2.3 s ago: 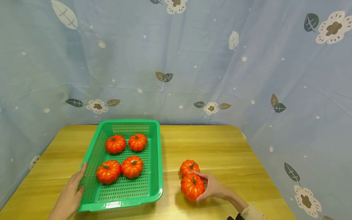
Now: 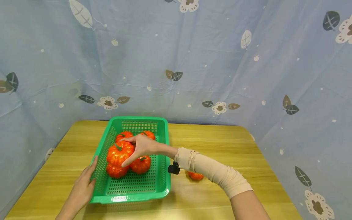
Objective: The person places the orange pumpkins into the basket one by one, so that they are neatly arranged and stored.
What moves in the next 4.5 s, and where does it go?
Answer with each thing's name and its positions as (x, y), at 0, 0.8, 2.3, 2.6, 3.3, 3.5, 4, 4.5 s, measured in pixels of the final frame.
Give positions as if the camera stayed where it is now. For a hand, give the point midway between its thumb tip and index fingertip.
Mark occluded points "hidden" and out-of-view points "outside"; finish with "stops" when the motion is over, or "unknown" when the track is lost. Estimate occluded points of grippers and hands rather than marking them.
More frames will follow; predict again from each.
orange pumpkin: (120, 154) (118, 179) hidden (116, 185) stops
right hand: (120, 153) (122, 180) unknown

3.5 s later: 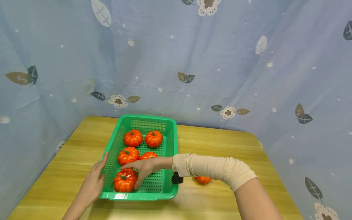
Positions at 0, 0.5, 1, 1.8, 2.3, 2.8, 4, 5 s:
orange pumpkin: (202, 177) (202, 177) (202, 177) (202, 177) (203, 172) (210, 157) (160, 151) (151, 185)
right hand: (125, 179) (151, 158) (204, 157) (210, 171) (199, 171) (207, 157) (157, 149) (150, 181)

